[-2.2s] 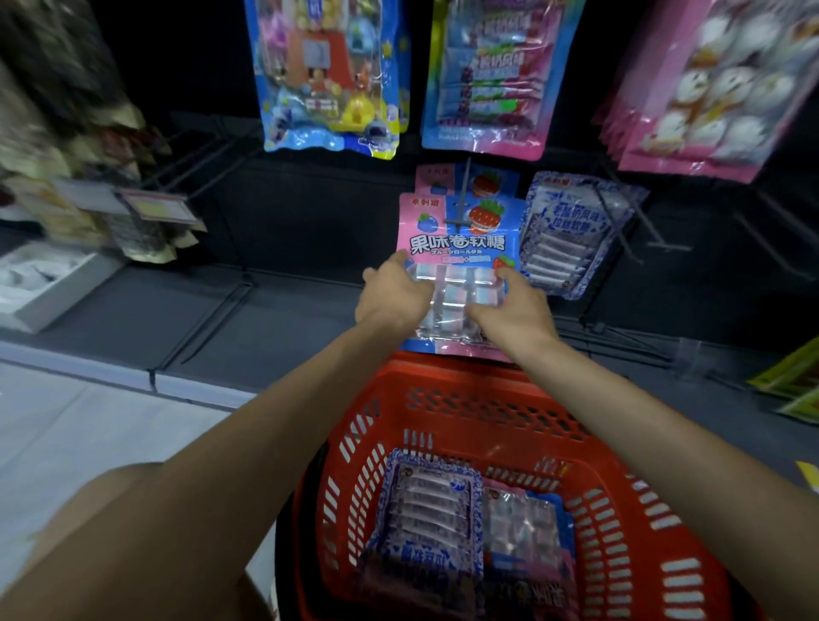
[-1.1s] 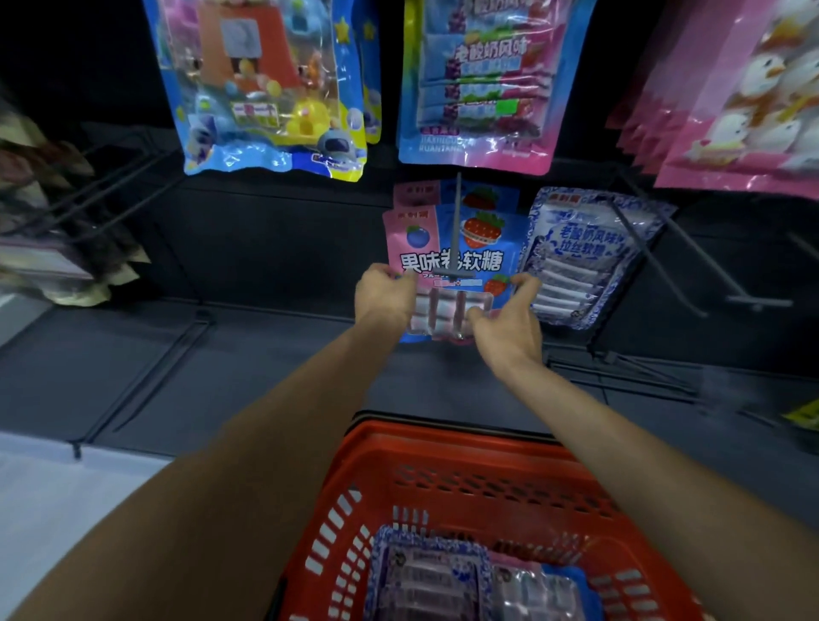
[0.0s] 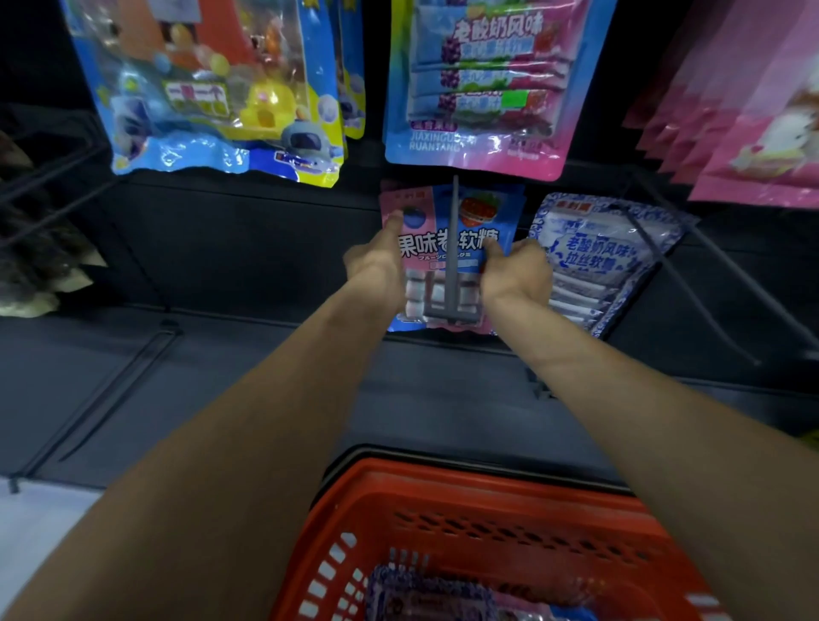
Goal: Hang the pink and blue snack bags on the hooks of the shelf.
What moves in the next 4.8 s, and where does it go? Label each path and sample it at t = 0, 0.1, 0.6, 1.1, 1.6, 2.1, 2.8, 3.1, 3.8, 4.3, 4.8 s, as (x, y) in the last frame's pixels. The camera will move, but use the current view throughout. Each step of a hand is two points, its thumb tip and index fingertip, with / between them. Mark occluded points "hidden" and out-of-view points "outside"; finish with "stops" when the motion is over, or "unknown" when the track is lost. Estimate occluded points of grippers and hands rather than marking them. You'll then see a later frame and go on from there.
left hand: (402, 208)/(388, 248) (402, 213)/(396, 248) (417, 294)/(404, 266) (421, 322)/(416, 262) (430, 299)/(409, 258) (418, 256)/(378, 221) (418, 265)/(400, 245) (412, 271)/(387, 257) (516, 542)/(488, 452) outside outside
right hand: (498, 233)/(508, 256) (495, 238)/(508, 258) (467, 318)/(467, 262) (490, 343)/(465, 276) (456, 312)/(480, 274) (459, 278)/(515, 246) (463, 283)/(511, 253) (468, 291)/(518, 266) (560, 521)/(611, 375) outside outside

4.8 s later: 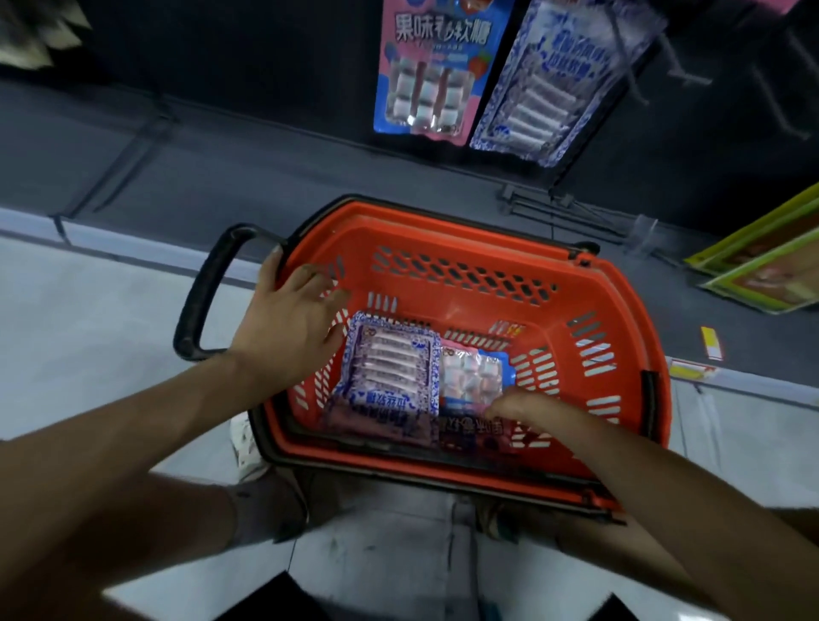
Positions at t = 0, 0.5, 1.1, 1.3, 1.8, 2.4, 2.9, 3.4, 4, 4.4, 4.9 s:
pink and blue snack bag: (473, 397) (483, 404) (500, 381) (513, 367) (454, 344) (464, 299) (448, 255) (444, 219) (434, 182) (429, 180) (431, 174)
left hand: (332, 329)/(336, 296) (332, 322)/(330, 309) (373, 327)/(366, 318) (432, 325)/(429, 299) (525, 348)/(490, 324) (486, 304)/(475, 298) (475, 259)/(471, 247) (427, 187)/(417, 198) (402, 157)/(396, 169) (392, 159)/(388, 166) (403, 213)/(392, 147)
right hand: (484, 415)/(495, 404) (474, 410)/(502, 396) (516, 381)/(535, 358) (529, 369)/(547, 341) (520, 323)/(521, 321) (594, 221)/(604, 233) (543, 243)/(530, 235) (492, 237)/(496, 220) (469, 201)/(474, 196) (467, 197)/(469, 197) (464, 188)/(471, 187)

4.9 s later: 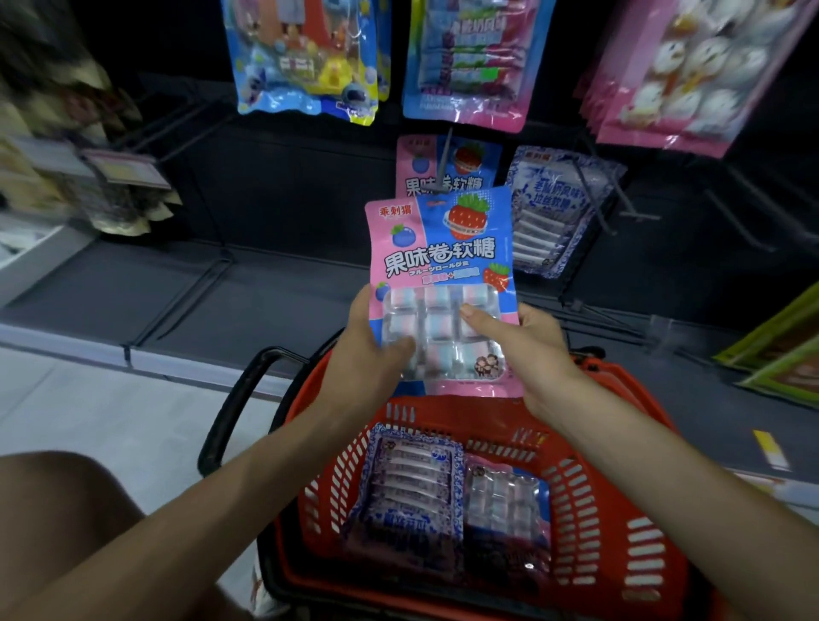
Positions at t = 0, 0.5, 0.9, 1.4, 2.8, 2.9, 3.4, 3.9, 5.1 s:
pink and blue snack bag: (444, 292) (434, 286) (430, 263) (437, 237) (445, 205) (443, 201) (447, 202) (441, 201) (444, 196)
left hand: (409, 335)/(397, 284) (406, 309)/(375, 262) (398, 279)/(377, 243) (404, 253)/(384, 220) (421, 195)/(411, 170) (418, 193)/(420, 165) (418, 191)/(393, 169) (406, 183)/(401, 158) (423, 199)/(410, 202)
right hand: (461, 311)/(469, 309) (456, 298)/(477, 267) (446, 279)/(469, 248) (451, 253)/(472, 221) (452, 210)/(493, 181) (455, 206)/(490, 177) (465, 209)/(501, 181) (470, 212)/(498, 178) unknown

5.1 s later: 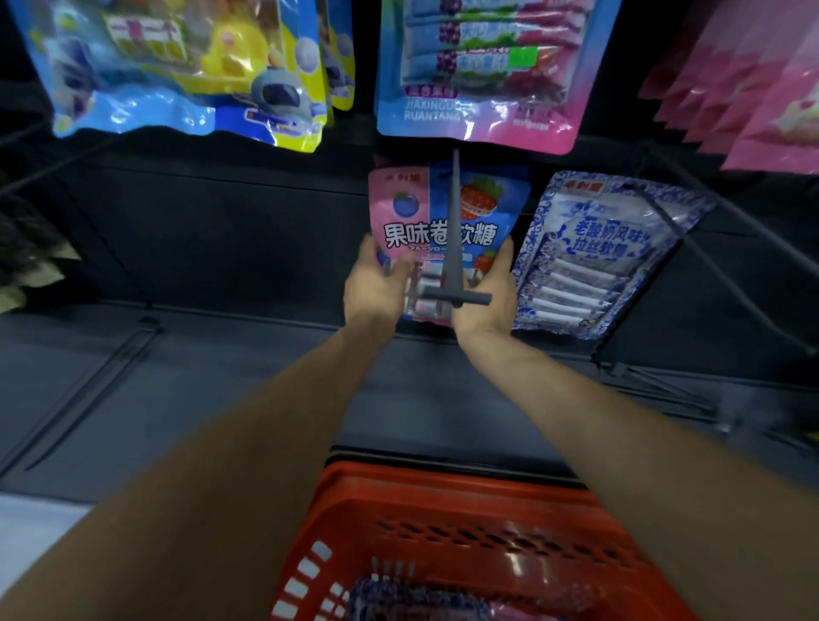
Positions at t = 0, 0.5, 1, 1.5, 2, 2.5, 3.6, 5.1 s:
pink and blue snack bag: (444, 246) (442, 246) (445, 255) (461, 263) stops
pink and blue snack bag: (525, 615) (525, 615) (525, 615) (525, 615) (525, 615) (525, 615) (578, 609) (502, 463)
left hand: (414, 256)/(394, 253) (411, 270)/(377, 269) (412, 317)/(377, 331) (459, 452)/(429, 392) outside outside outside outside

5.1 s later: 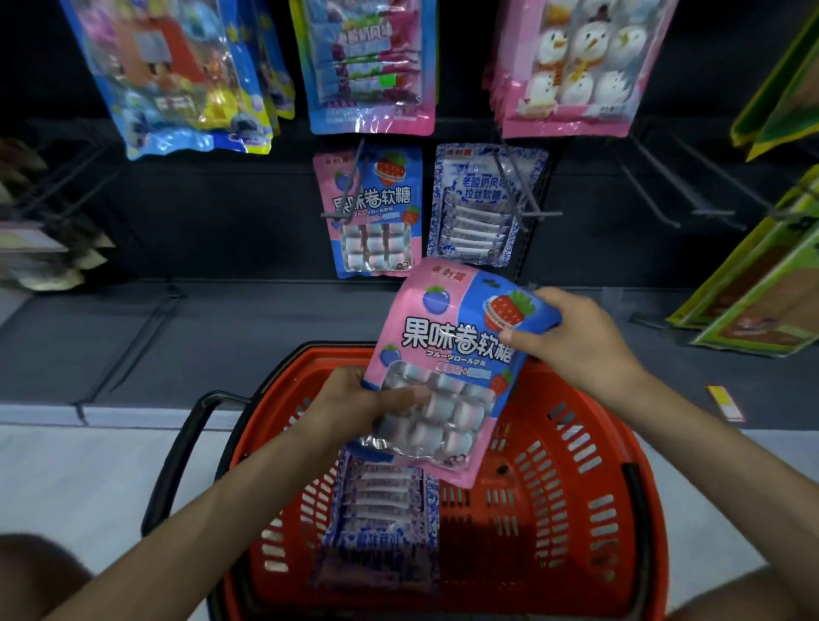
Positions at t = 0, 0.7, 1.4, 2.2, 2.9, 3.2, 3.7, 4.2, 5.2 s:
pink and blue snack bag: (450, 368) (392, 359) (362, 316) (361, 320) (359, 308) (354, 288) (360, 283) (361, 274) (370, 233)
left hand: (423, 400)/(415, 397) (343, 279)/(357, 311) (313, 244)/(314, 275) (318, 253)/(318, 274) (369, 322)/(302, 268) (363, 301)/(303, 252) (369, 313)/(322, 261) (364, 303)/(331, 252) (339, 247)/(329, 243)
right hand: (498, 335)/(517, 326) (421, 329)/(419, 320) (395, 292)/(397, 287) (386, 289)/(392, 300) (399, 297)/(433, 282) (390, 328)/(406, 289) (398, 340)/(405, 285) (399, 318)/(408, 267) (401, 275)/(422, 273)

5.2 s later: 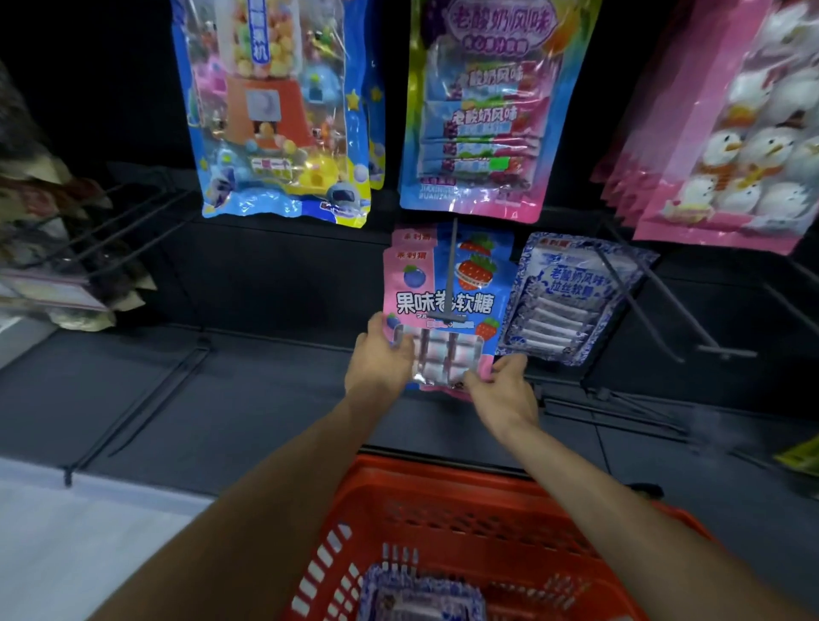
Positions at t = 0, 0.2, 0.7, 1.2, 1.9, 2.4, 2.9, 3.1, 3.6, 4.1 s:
pink and blue snack bag: (445, 320) (447, 310) (445, 305) (447, 294) (448, 295) (448, 294) (448, 293) (448, 294) (448, 302) (448, 302)
left hand: (404, 330)/(391, 321) (406, 318)/(392, 309) (401, 265)/(400, 288) (400, 255)/(398, 284) (414, 314)/(399, 309) (402, 316)/(386, 298) (422, 366)/(424, 316) (432, 365)/(424, 314) (437, 407)/(423, 347) (434, 492)/(409, 398)
right hand: (473, 371)/(497, 371) (470, 351)/(504, 329) (476, 273)/(491, 298) (474, 257)/(496, 285) (459, 312)/(485, 312) (472, 330)/(504, 307) (482, 371)/(458, 309) (482, 374)/(458, 312) (463, 389)/(472, 322) (476, 493)/(482, 389)

